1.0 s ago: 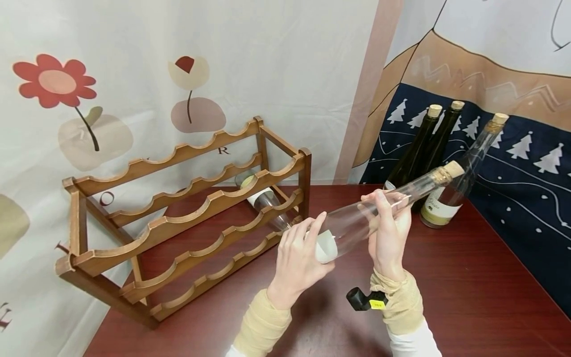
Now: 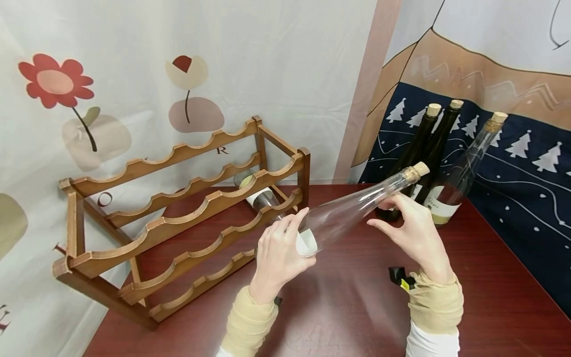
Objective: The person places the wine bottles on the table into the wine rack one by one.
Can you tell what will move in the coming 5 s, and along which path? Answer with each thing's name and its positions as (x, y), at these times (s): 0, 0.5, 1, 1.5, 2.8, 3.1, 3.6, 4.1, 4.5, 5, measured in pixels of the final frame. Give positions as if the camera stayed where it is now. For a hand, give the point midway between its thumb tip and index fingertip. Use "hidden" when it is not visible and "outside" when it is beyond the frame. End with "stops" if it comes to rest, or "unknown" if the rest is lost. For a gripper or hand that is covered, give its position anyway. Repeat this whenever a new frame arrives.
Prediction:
clear glass wine bottle with cork: (337, 217) (332, 220) (331, 225) (328, 231) (324, 237) (318, 244) (309, 251) (304, 254) (300, 255) (295, 254)
left hand: (303, 234) (300, 235) (302, 236) (302, 236) (308, 238) (281, 217) (221, 201) (210, 202) stops
right hand: (369, 216) (366, 202) (356, 208) (356, 214) (357, 234) (355, 239) (347, 249) (343, 259) (340, 266) (332, 270)

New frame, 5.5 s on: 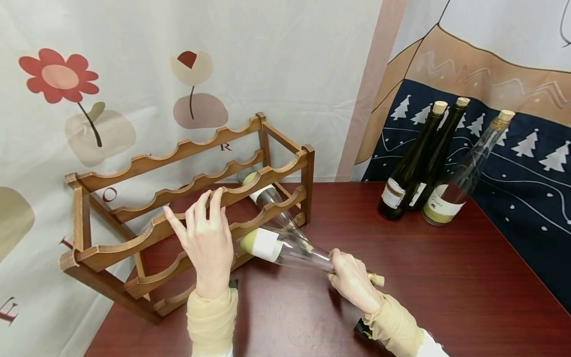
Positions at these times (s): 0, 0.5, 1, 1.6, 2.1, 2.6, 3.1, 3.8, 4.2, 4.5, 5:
clear glass wine bottle with cork: (290, 251) (280, 249) (270, 246) (260, 240) (255, 237) (251, 234) (250, 232) (248, 227) stops
right hand: (324, 270) (312, 274) (300, 275) (285, 274) (271, 268) (260, 263) (256, 256) (252, 251) (252, 251) stops

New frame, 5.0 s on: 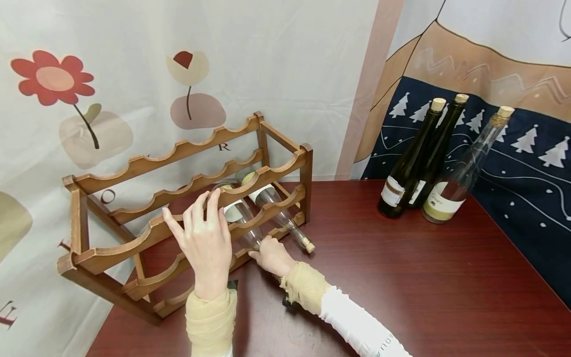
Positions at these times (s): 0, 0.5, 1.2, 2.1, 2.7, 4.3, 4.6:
right hand: (249, 255) (258, 256) (258, 263) (260, 260) (258, 263) (259, 260) (264, 251)

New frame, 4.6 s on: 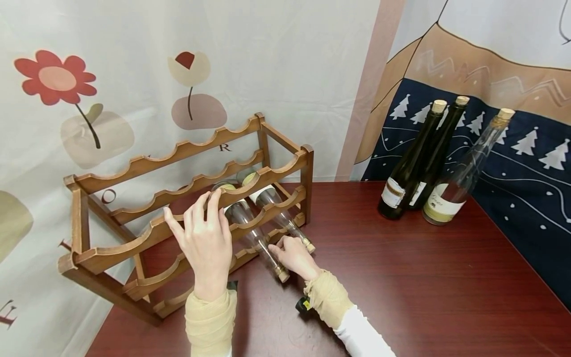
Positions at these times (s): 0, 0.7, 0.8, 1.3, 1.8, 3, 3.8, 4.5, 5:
clear glass wine bottle with twine-wrapped neck: (464, 177) (464, 177) (464, 177) (464, 177) (464, 177) (457, 182) (460, 197) (440, 209) (419, 215)
right hand: (264, 251) (309, 214) (322, 208) (394, 189) (479, 154) (471, 145) (479, 159) (466, 174) (450, 186)

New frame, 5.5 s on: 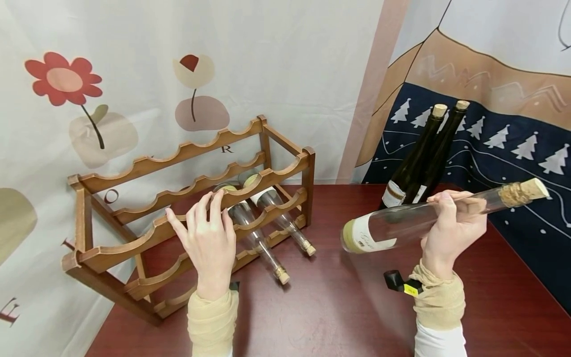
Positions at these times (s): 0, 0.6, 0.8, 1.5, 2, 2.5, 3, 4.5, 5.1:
clear glass wine bottle with twine-wrapped neck: (409, 223) (388, 226) (385, 228) (377, 229) (376, 230) (374, 230) (371, 231) (340, 221) (332, 219)
left hand: (213, 201) (226, 197) (254, 201) (329, 241) (334, 245) (333, 244) (328, 244) (304, 234) (296, 230)
right hand: (442, 194) (427, 198) (427, 199) (420, 201) (416, 202) (415, 202) (409, 201) (371, 197) (375, 217)

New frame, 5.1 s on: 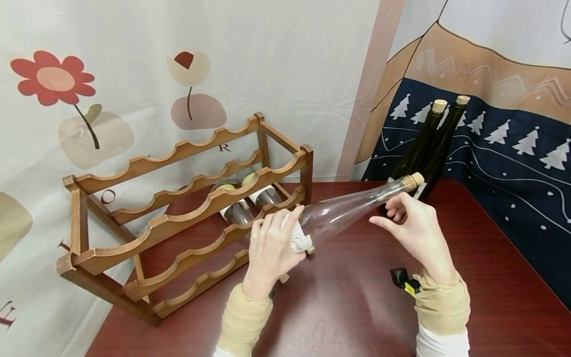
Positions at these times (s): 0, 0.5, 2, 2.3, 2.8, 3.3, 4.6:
clear glass wine bottle with twine-wrapped neck: (330, 218) (332, 222) (328, 232) (326, 235) (312, 245) (295, 251) (274, 262)
left hand: (294, 230) (295, 232) (295, 235) (296, 239) (263, 215) (206, 205) (196, 209)
right hand: (373, 216) (370, 214) (367, 233) (364, 235) (352, 243) (340, 246) (312, 261)

